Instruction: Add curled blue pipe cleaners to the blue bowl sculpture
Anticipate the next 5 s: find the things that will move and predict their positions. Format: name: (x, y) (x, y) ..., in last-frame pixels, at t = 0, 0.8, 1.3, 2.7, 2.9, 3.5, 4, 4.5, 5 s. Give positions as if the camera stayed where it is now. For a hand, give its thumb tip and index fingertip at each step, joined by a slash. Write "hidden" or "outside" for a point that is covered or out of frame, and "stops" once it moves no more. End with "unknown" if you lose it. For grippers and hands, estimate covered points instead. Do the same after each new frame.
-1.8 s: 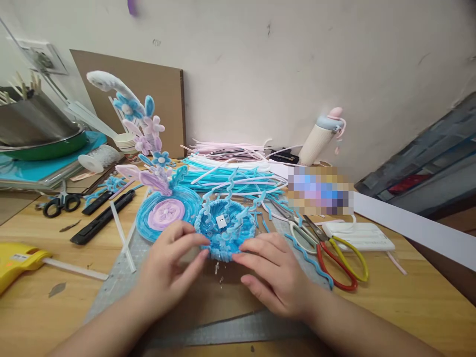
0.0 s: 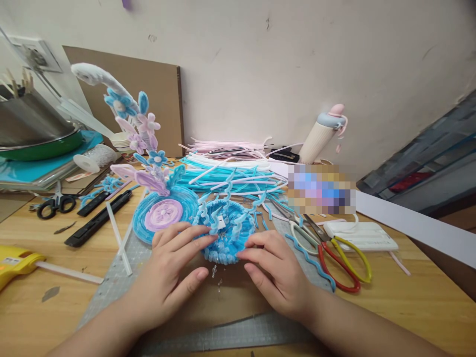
left hand: (207, 267)/(217, 240) (207, 265)/(216, 240) (188, 240)/(199, 227) (212, 214)/(209, 201) (208, 215)/(208, 215) (205, 215)/(200, 207) (198, 208)/(196, 209) (213, 238)/(212, 239) (211, 235)/(210, 243)
right hand: (251, 265)/(239, 259) (256, 246)/(249, 226) (255, 270)/(242, 257) (242, 263)/(230, 255) (242, 263)/(230, 256) (242, 263)/(231, 255) (243, 263)/(232, 254) (245, 263)/(234, 254) (247, 261)/(234, 255)

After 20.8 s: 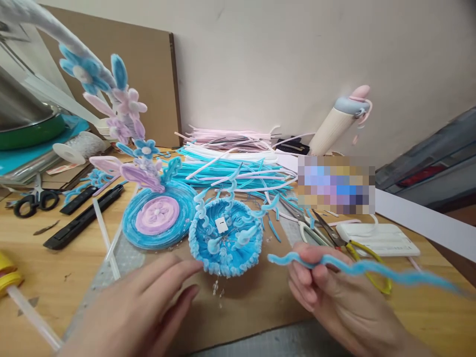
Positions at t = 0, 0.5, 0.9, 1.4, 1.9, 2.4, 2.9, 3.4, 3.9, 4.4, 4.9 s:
curled blue pipe cleaner: (353, 268) (307, 274) (282, 249) (274, 257) (267, 262) (263, 256) (254, 245) (252, 253) (250, 250) (247, 250) (243, 257)
right hand: (318, 269)/(304, 259) (273, 268)/(276, 270) (245, 252)/(252, 265) (243, 254)/(252, 270) (242, 257)/(244, 266) (243, 255)/(248, 269) (240, 250)/(246, 264) (237, 255)/(240, 266) (235, 252)/(240, 266) (234, 258)/(239, 260) (241, 264)/(234, 259)

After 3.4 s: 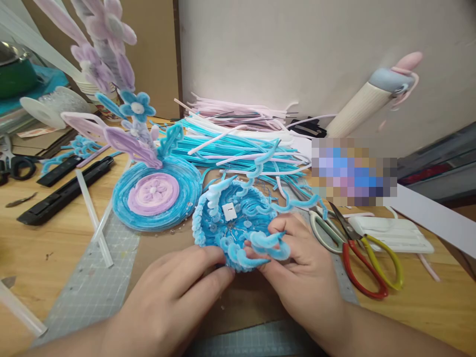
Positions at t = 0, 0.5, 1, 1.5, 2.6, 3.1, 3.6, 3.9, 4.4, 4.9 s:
curled blue pipe cleaner: (264, 244) (263, 240) (259, 240) (255, 248) (268, 234) (267, 232) (282, 232) (281, 234) stops
left hand: (206, 286)/(232, 271) (208, 282)/(232, 268) (205, 278)/(234, 265) (213, 285)/(236, 277) (270, 226)/(277, 237) (267, 226)/(276, 236) (267, 224)/(274, 234) (265, 227)/(275, 236) (267, 229)/(273, 239) (262, 228)/(275, 234)
right hand: (247, 245)/(250, 258) (244, 242)/(248, 257) (244, 249)/(248, 250) (253, 256)/(244, 250) (275, 234)/(251, 218) (275, 236)/(269, 236) (253, 234)/(277, 175) (248, 232)/(256, 177) (251, 226)/(259, 174) (257, 242)/(261, 188)

